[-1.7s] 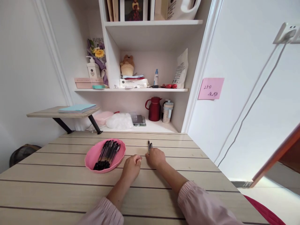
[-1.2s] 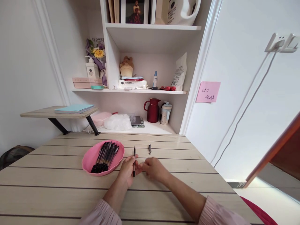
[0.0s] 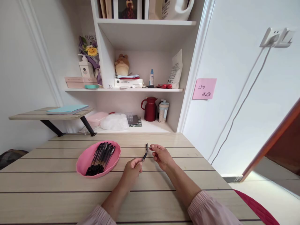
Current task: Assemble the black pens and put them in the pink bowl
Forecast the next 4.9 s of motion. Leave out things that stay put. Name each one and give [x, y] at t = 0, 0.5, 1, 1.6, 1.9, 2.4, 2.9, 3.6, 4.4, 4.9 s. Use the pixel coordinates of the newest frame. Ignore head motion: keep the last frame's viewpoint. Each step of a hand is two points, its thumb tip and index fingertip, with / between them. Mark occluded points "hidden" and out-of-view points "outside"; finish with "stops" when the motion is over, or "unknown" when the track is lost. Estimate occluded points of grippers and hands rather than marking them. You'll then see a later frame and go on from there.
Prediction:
black pen: [142, 161] [142, 160] [142, 160] [142, 160] [143, 160] [143, 160] [142, 161] [136, 157] [142, 159] [142, 161]
clear and black pen cap: [147, 147] [147, 147] [147, 147] [147, 147] [147, 147] [147, 147] [147, 147] [145, 146] [150, 149] [147, 153]
left hand: [142, 163]/[144, 161] [143, 163]/[144, 160] [143, 162]/[145, 160] [143, 163]/[145, 160] [143, 163]/[145, 161] [143, 163]/[145, 161] [142, 164]/[146, 162] [137, 159]/[140, 157] [141, 164]/[145, 161] [142, 164]/[146, 166]
right hand: [151, 145]/[151, 147] [147, 149]/[148, 151] [148, 150]/[148, 151] [147, 149]/[149, 153] [148, 148]/[149, 152] [147, 150]/[150, 154] [146, 151]/[150, 155] [144, 149]/[146, 145] [149, 147]/[150, 147] [145, 152]/[146, 152]

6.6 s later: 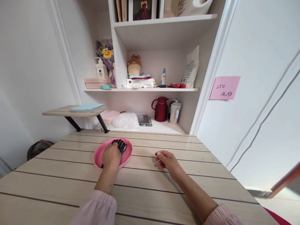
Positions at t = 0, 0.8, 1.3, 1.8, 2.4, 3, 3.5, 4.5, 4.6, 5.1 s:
left hand: [117, 149]/[117, 147] [121, 151]/[121, 150] [145, 163]/[147, 160] [132, 144]/[130, 127] [135, 145]/[135, 131] [116, 151]/[121, 150] [100, 158]/[90, 155] [103, 162]/[101, 158] [101, 162]/[100, 157] [103, 160]/[107, 152]
right hand: [157, 152]/[156, 156] [153, 156]/[154, 160] [167, 167]/[166, 166] [185, 143]/[186, 129] [183, 143]/[185, 130] [177, 173]/[170, 173] [174, 176]/[168, 178] stops

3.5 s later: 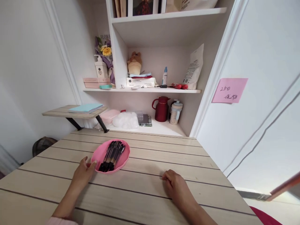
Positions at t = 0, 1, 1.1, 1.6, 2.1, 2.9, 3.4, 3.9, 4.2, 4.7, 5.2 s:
pink bowl: [110, 156] [110, 156] [110, 158] [113, 161] [117, 163] [117, 161] stops
left hand: [97, 161]/[89, 156] [100, 165]/[99, 160] [99, 165]/[99, 159] [101, 163]/[105, 154] [105, 159]/[113, 151] [131, 173]/[133, 171] [147, 186]/[147, 192] [145, 139]/[146, 150] [139, 135]/[139, 149] [135, 132]/[134, 146] unknown
right hand: [170, 182]/[163, 183] [171, 181]/[164, 182] [171, 181]/[165, 183] [172, 181]/[165, 183] [170, 180]/[165, 184] [171, 181]/[165, 182] [168, 178]/[165, 181] [178, 141]/[175, 153] [188, 136]/[186, 150] [196, 134]/[193, 148] [178, 144]/[178, 151]

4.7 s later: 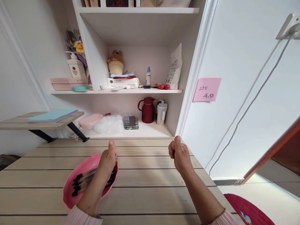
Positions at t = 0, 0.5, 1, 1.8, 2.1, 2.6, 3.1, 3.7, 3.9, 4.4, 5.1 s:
black pen: hidden hidden [96, 171] [147, 196] [155, 200] [151, 200] [151, 199] [150, 200] [150, 200] [150, 202] [148, 194]
clear and black pen cap: hidden hidden hidden [153, 176] [160, 181] [165, 184] [165, 181] [164, 188] [164, 191] [160, 192] [156, 194]
right hand: [177, 138]/[176, 154] [161, 150]/[161, 158] [161, 198]/[153, 197] [158, 177]/[151, 173] [159, 172]/[157, 180] [163, 171]/[163, 174] [156, 176]/[159, 183] [156, 174]/[156, 181] [157, 174]/[154, 180] [155, 176]/[156, 181] [150, 196]/[152, 197]

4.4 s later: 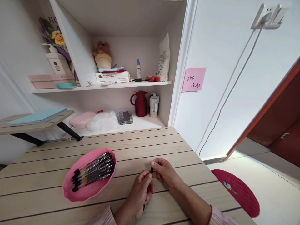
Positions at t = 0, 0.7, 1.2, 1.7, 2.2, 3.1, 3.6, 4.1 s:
black pen: [149, 184] [146, 178] [159, 160] [175, 145] stops
clear and black pen cap: [157, 174] [153, 177] [165, 161] hidden hidden [177, 135] [176, 139] hidden
left hand: [152, 174]/[154, 178] [144, 169]/[145, 166] [142, 167]/[146, 164] [145, 168]/[148, 168] stops
right hand: [152, 162]/[152, 166] [148, 180]/[150, 180] [163, 163]/[163, 164] [179, 147]/[177, 145] [178, 145]/[176, 143] [178, 138]/[177, 138] [176, 137]/[176, 137] [176, 136]/[175, 135]

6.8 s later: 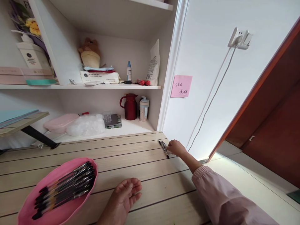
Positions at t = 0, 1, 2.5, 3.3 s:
left hand: [132, 183]/[136, 182] [132, 183]/[136, 182] [138, 188]/[140, 186] [63, 181]/[68, 182]
right hand: [168, 149]/[169, 150] [171, 152]/[171, 154] [178, 163]/[178, 167] [140, 206]/[142, 213]

